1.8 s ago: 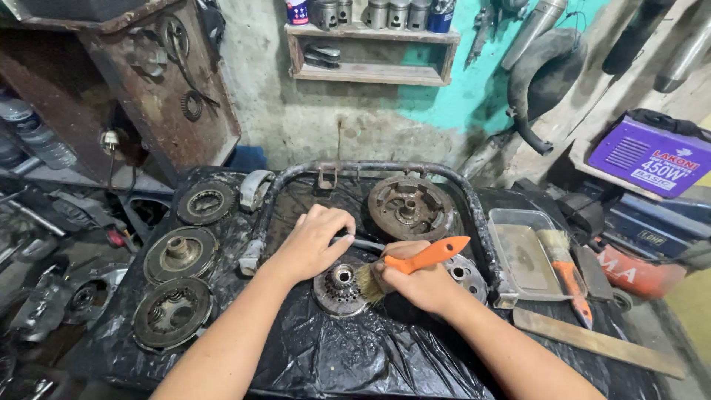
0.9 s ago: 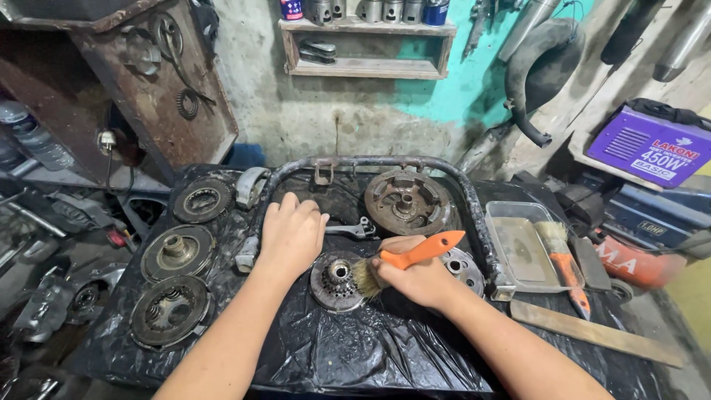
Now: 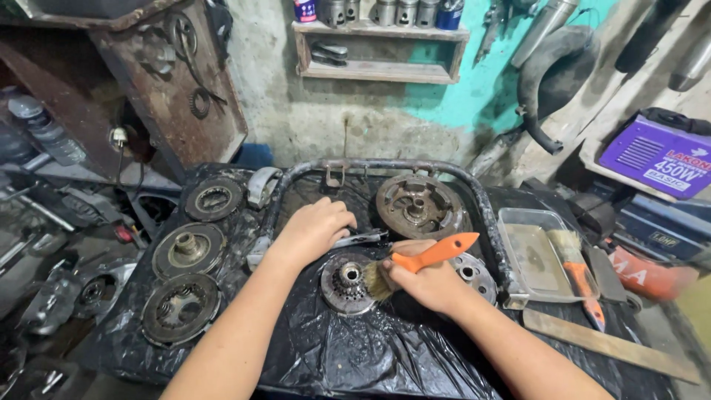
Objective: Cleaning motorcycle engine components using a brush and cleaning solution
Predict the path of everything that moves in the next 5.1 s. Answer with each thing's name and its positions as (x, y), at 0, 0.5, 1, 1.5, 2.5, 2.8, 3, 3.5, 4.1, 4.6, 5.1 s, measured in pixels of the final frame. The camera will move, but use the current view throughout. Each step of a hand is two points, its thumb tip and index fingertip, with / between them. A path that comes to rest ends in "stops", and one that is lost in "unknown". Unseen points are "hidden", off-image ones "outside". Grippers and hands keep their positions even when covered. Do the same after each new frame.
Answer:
orange-handled paintbrush: (420, 261) (418, 261) (431, 259) (417, 262) (412, 274) (427, 272) (437, 277) (413, 307) (412, 322) (420, 291) (421, 272)
black brake lever: (355, 236) (344, 210) (336, 228) stops
left hand: (347, 234)/(348, 228) (326, 216)/(330, 206) (345, 228)/(349, 215) (356, 246)/(374, 233) (368, 248)/(375, 240) (367, 256)/(385, 239) (372, 243)/(373, 241) (365, 250)/(362, 249) stops
right hand: (385, 264)/(405, 279) (384, 262)/(405, 280) (396, 239)/(401, 269) (388, 252)/(398, 269) (375, 265)/(373, 262) (395, 255)/(392, 259) (402, 258)/(395, 263) (377, 296)/(373, 290) (394, 309)/(405, 311) (390, 282)/(385, 281) (390, 261)/(382, 262)

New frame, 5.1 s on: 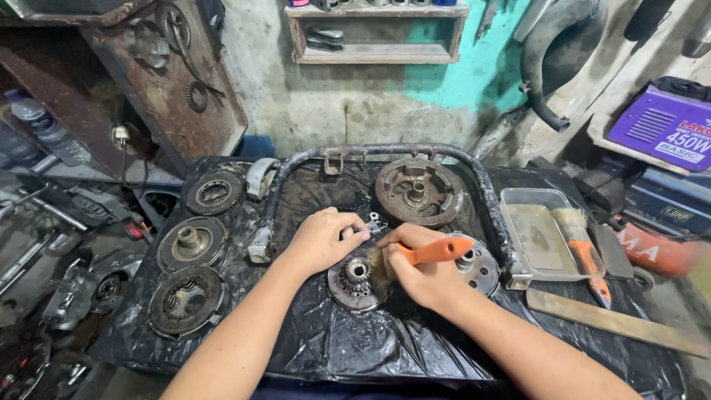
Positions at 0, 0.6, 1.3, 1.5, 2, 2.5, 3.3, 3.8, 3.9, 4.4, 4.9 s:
orange-handled paintbrush: (420, 256) (430, 236) (417, 241) (419, 237) (418, 236) (420, 239) (431, 234) (457, 247) (453, 250) (431, 263) (427, 270)
round clutch plate with gear hub: (357, 282) (357, 282) (357, 282) (357, 282) (357, 282) (357, 282) (363, 281) (362, 248) (360, 243) (341, 245) (348, 252)
left hand: (364, 236)/(365, 235) (364, 237)/(365, 236) (366, 240)/(366, 237) (362, 237)/(365, 235) (361, 237)/(363, 236) (362, 235)/(365, 235) (363, 330)/(386, 220) (368, 289)/(353, 183) (370, 281)/(350, 180) (365, 273)/(368, 217) (359, 290)/(367, 219)
right hand: (388, 246)/(381, 247) (404, 226)/(387, 226) (391, 242)/(380, 246) (396, 236)/(384, 242) (388, 229)/(374, 226) (391, 239)/(385, 247) (409, 216)/(394, 227) (448, 220)/(431, 208) (441, 225)/(431, 211) (409, 241)/(401, 226) (403, 248)/(395, 231)

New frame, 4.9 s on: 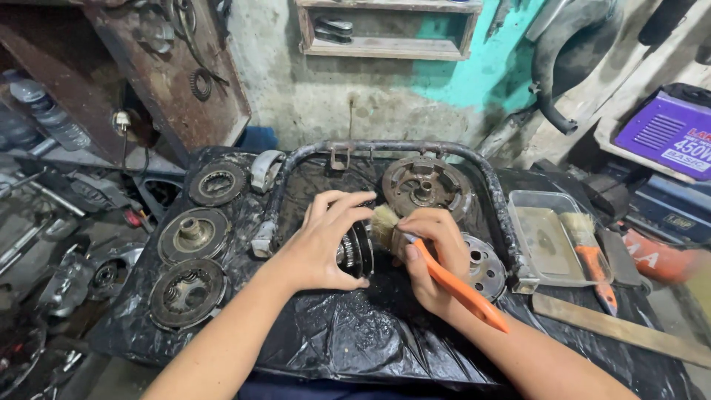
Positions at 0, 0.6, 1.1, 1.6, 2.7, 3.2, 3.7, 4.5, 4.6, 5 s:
orange-handled paintbrush: (435, 270) (420, 295) (414, 297) (418, 303) (407, 309) (403, 309) (404, 312) (392, 309) stops
left hand: (363, 288)/(373, 216) (380, 299)/(376, 225) (372, 288)/(376, 212) (376, 289)/(383, 229) (384, 286)/(385, 224) (380, 275)/(385, 228) (380, 283)/(387, 220) (374, 274)/(377, 225) stops
right hand: (412, 248)/(403, 229) (394, 284)/(376, 260) (391, 284)/(378, 259) (391, 291)/(376, 262) (380, 283)/(381, 268) (376, 272)/(372, 251) (375, 275)/(365, 261) (363, 268)/(357, 254) stops

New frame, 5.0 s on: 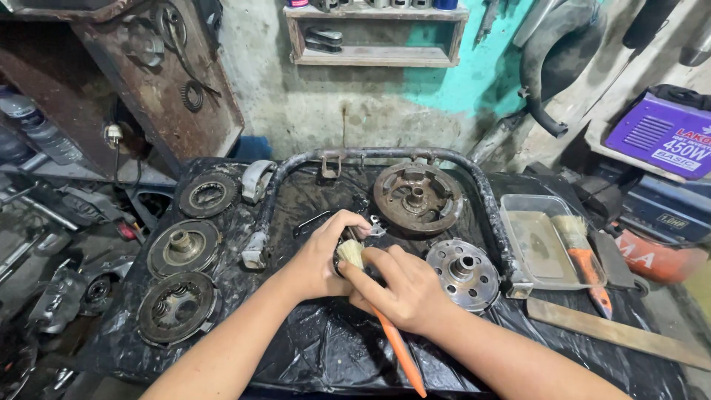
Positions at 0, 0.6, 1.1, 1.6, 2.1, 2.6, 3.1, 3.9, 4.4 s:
orange-handled paintbrush: (382, 318) (377, 323) (384, 313) (396, 305) (437, 266) (432, 247) (408, 256) (372, 288) (525, 210)
round clutch plate with gear hub: (348, 254) (349, 256) (356, 257) (363, 258) (360, 250) (345, 223) (335, 230) (334, 235) (332, 227)
left hand: (363, 282)/(367, 232) (363, 273)/(369, 234) (373, 277)/(375, 236) (374, 272)/(373, 241) (385, 279)/(359, 223) (353, 217)/(349, 186) (307, 195)/(353, 197) (314, 199)/(357, 213) (300, 187)/(356, 203)
right hand: (354, 282)/(346, 262) (348, 297)/(342, 269) (360, 278)/(360, 254) (377, 273)/(376, 267) (395, 237)/(414, 229) (395, 235)/(402, 222) (368, 248)/(380, 230) (351, 271)/(355, 250) (472, 197)/(470, 190)

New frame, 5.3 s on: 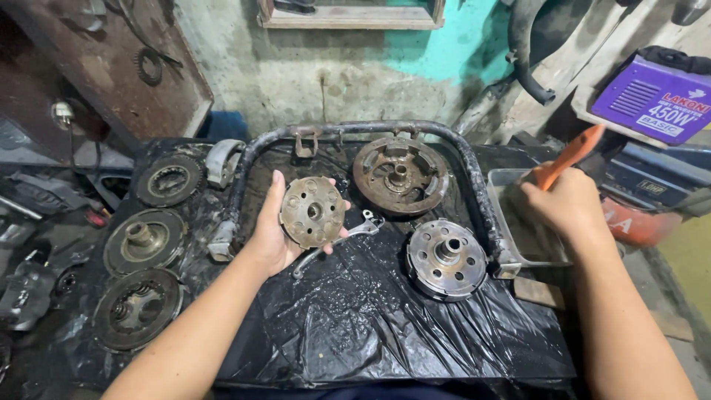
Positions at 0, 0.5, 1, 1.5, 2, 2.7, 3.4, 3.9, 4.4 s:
orange-handled paintbrush: (559, 167) (595, 137) (575, 137) (582, 138) (616, 143) (358, 147) (340, 200) (318, 276) (321, 277)
left hand: (278, 172)/(336, 185) (278, 174)/(336, 186) (283, 174)/(337, 186) (283, 174)/(336, 187) (282, 174)/(335, 187) (281, 177)/(339, 186) (289, 180)/(346, 206) (294, 179)/(345, 196) (295, 181)/(346, 198)
right hand: (530, 188)/(531, 193) (538, 143)/(568, 153) (548, 145)/(557, 174) (552, 148)/(563, 174) (577, 140)/(579, 170) (322, 157)/(319, 131) (337, 198)/(307, 163) (309, 294)/(291, 278) (324, 285)/(302, 265)

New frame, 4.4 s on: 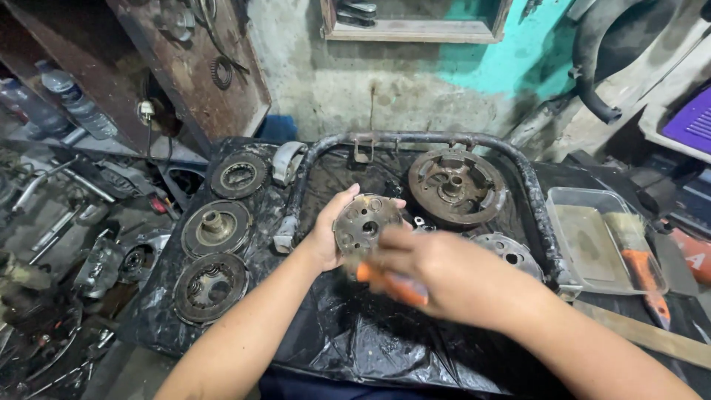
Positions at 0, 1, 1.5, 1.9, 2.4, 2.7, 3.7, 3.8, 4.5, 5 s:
orange-handled paintbrush: (381, 279) (420, 248) (419, 244) (412, 269) (402, 281) (429, 222) (416, 233) (418, 234) (432, 244) (423, 226)
right hand: (384, 286)/(364, 266) (409, 259)/(391, 234) (408, 255)/(397, 241) (398, 278)/(382, 262) (390, 290)/(372, 271) (431, 222)/(416, 186) (408, 236)/(405, 202) (415, 235)/(409, 205) (413, 255)/(402, 248) (402, 230)/(396, 213)

